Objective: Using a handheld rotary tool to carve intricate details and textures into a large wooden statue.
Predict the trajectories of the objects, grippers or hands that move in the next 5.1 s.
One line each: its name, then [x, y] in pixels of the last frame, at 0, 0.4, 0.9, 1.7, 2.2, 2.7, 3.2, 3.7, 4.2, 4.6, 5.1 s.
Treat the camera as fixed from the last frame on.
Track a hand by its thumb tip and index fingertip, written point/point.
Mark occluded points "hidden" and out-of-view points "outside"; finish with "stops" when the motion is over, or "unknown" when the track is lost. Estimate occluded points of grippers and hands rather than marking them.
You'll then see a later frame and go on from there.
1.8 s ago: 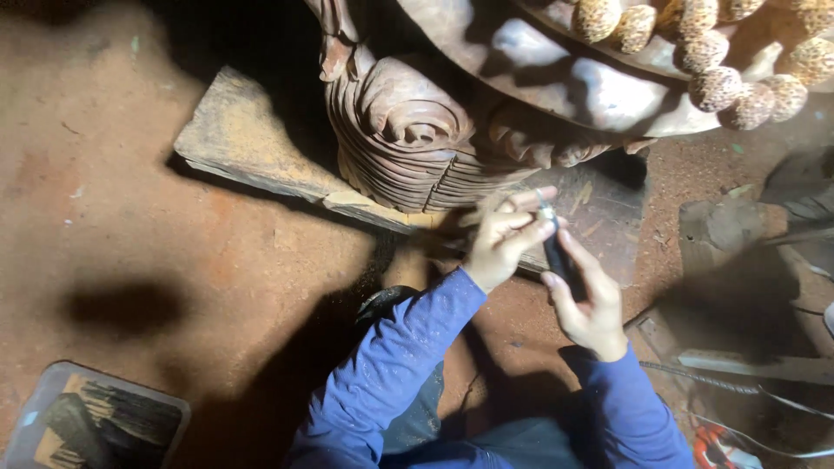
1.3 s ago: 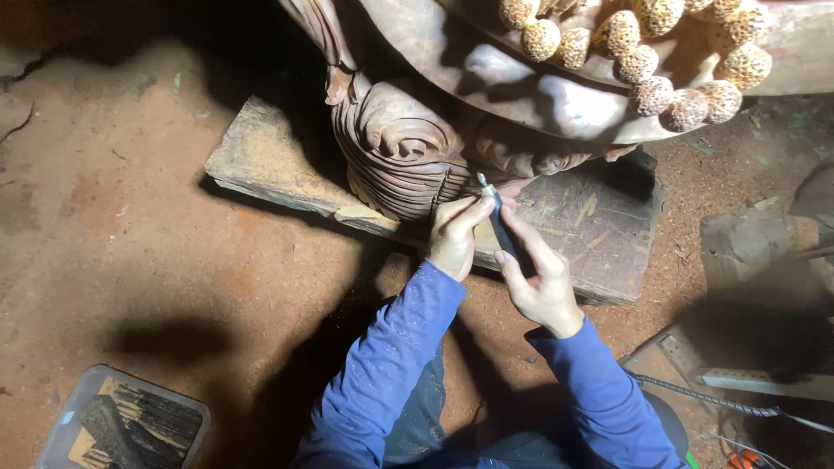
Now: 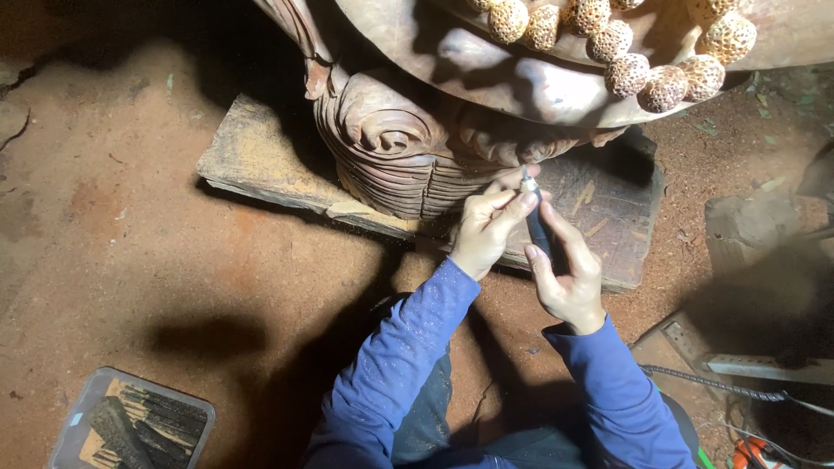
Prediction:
black corded rotary carving tool: [538, 231] [520, 228] [510, 228] [475, 226] [478, 228] [519, 232] [534, 230] [539, 224] [553, 223] [549, 237] [537, 225]
left hand: [534, 196]/[546, 191] [507, 194]/[523, 193] [500, 189]/[516, 192] [470, 191]/[489, 195] [482, 179]/[487, 196] [523, 194]/[531, 197] [521, 199]/[535, 195] [529, 189]/[539, 182] [547, 193]/[552, 188] [540, 209]/[553, 200] [523, 190]/[540, 187]
right hand: [533, 244]/[548, 204] [514, 245]/[513, 206] [504, 241]/[504, 199] [473, 248]/[475, 200] [475, 242]/[484, 193] [511, 243]/[527, 199] [527, 244]/[528, 209] [531, 234]/[533, 199] [546, 234]/[551, 197] [548, 263]/[558, 215] [533, 249]/[539, 203]

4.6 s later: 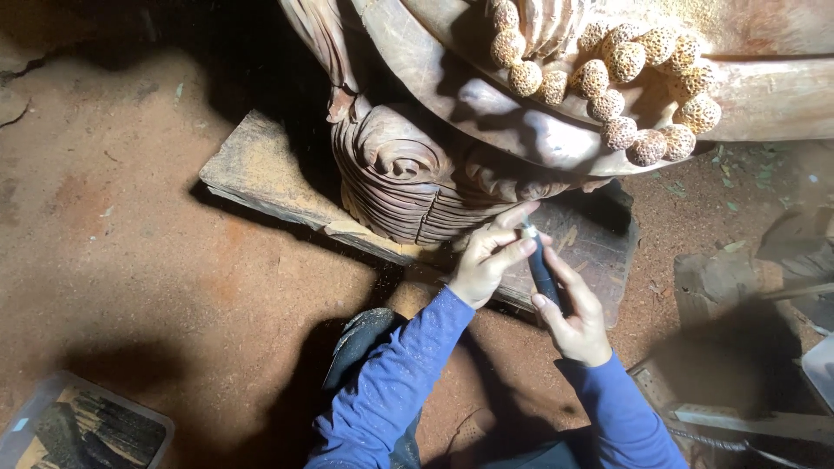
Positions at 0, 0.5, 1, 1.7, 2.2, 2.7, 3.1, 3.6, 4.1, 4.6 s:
black corded rotary carving tool: [541, 268] [531, 256] [544, 259] [536, 250] [556, 251] [562, 253] [558, 250] [557, 252] [572, 252] [575, 252]
left hand: [536, 241]/[547, 234] [521, 222]/[536, 222] [539, 227]/[549, 225] [524, 222]/[535, 220] [547, 225]/[556, 221] [545, 230]/[557, 222] [543, 225]/[554, 225] [546, 224]/[554, 229] [560, 223]/[569, 224] [569, 223]/[576, 218]
right hand: [538, 293]/[550, 249] [525, 278]/[534, 237] [536, 280]/[552, 238] [529, 268]/[535, 234] [549, 268]/[561, 233] [555, 268]/[557, 237] [551, 265]/[552, 231] [550, 268]/[550, 233] [562, 266]/[568, 231] [566, 269]/[577, 230]

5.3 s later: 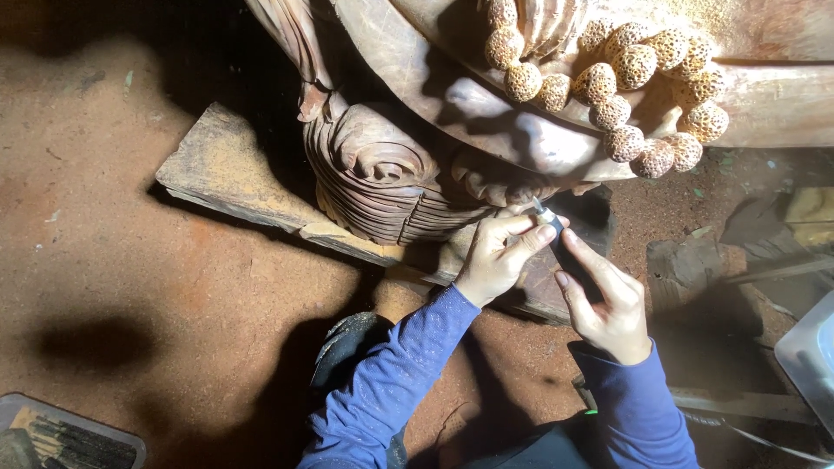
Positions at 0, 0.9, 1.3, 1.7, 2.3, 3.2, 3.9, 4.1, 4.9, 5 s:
black corded rotary carving tool: [569, 257] [558, 283] [539, 276] [532, 256] [531, 254] [517, 269] [523, 257] [534, 259] [556, 268] [565, 278]
left hand: [560, 226]/[566, 223] [556, 251]/[567, 245] [539, 242]/[547, 241] [537, 213]/[544, 231] [535, 212]/[541, 227] [540, 233]/[539, 243] [532, 228]/[536, 235] [548, 230]/[555, 235] [566, 237]/[566, 250] [564, 250]/[565, 257]
right hand: [561, 272]/[566, 236] [545, 310]/[572, 255] [529, 312]/[558, 246] [518, 290]/[545, 233] [519, 287]/[548, 233] [506, 285]/[545, 246] [511, 271]/[546, 231] [517, 270]/[559, 231] [534, 278]/[575, 235] [560, 305]/[579, 246]

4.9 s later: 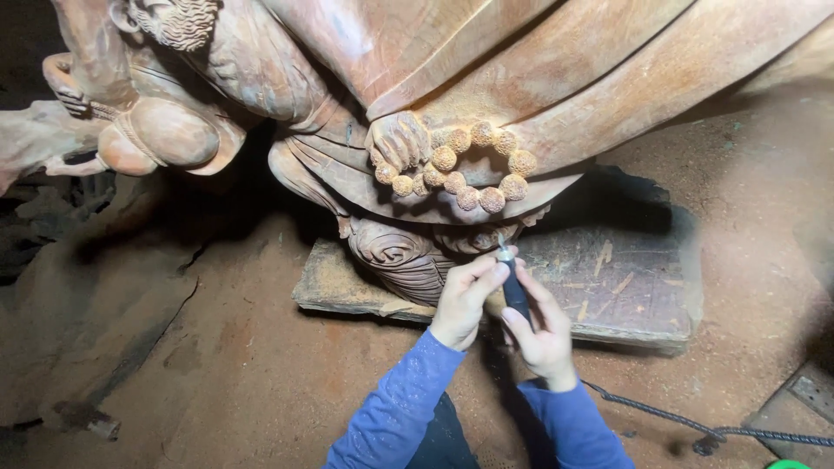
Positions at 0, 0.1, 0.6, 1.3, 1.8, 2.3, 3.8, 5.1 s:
black corded rotary carving tool: [515, 293] [525, 299] [489, 293] [495, 295] [502, 299] [499, 294] [499, 284] [529, 282]
left hand: [508, 266]/[515, 276] [518, 276]/[525, 282] [479, 256]/[489, 264] [492, 255]/[484, 284] [503, 260]/[486, 292] [498, 257]/[488, 286] [491, 253]/[500, 260] [521, 254]/[527, 265]
right hand: [505, 306]/[524, 262] [521, 323]/[530, 270] [480, 322]/[490, 256] [487, 320]/[506, 260] [492, 321]/[515, 263] [489, 321]/[512, 263] [495, 311]/[505, 256] [529, 312]/[531, 257]

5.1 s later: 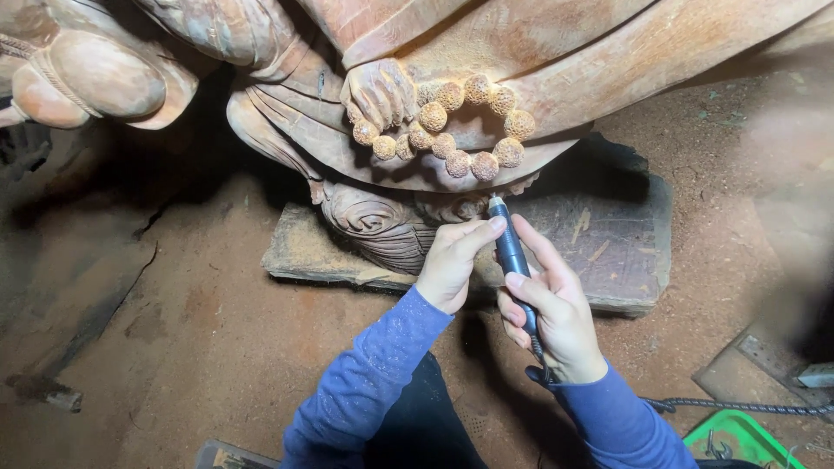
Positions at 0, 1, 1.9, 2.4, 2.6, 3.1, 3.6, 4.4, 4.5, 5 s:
black corded rotary carving tool: [511, 251] [496, 256] [481, 254] [512, 247] [502, 242] [510, 247] [497, 252] [499, 259] [501, 264] [484, 263]
left hand: [503, 222]/[509, 234] [493, 227]/[503, 236] [475, 220]/[487, 225] [490, 222]/[502, 227] [480, 212]/[495, 220] [493, 224]/[503, 232] [487, 227]/[496, 241] [502, 234]/[507, 243] [505, 240]/[507, 248] [479, 241]/[472, 264]
right hand: [511, 283]/[514, 225] [489, 282]/[503, 223] [478, 281]/[482, 222] [518, 274]/[509, 219] [506, 263]/[489, 214] [509, 268]/[506, 216] [494, 273]/[505, 222] [489, 282]/[511, 235] [489, 287]/[513, 243] [480, 290]/[491, 237]

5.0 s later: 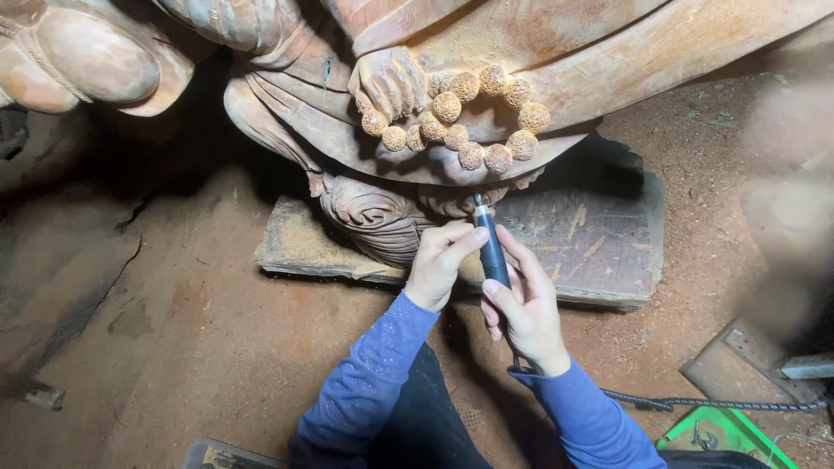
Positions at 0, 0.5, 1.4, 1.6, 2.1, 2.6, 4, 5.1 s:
black corded rotary carving tool: [491, 255] [492, 260] [478, 256] [480, 255] [477, 257] [536, 251] [533, 239] [534, 256]
left hand: [485, 234]/[478, 257] [495, 235]/[496, 243] [480, 239]/[488, 237] [487, 239]/[494, 234] [484, 241]/[490, 239] [517, 247]/[527, 235] [519, 231]/[528, 222] [518, 233]/[530, 219]
right hand: [488, 283]/[499, 229] [483, 279]/[506, 231] [469, 268]/[497, 234] [472, 269]/[501, 238] [467, 278]/[493, 248] [537, 267]/[527, 242] [540, 253]/[522, 233] [528, 274]/[532, 237]

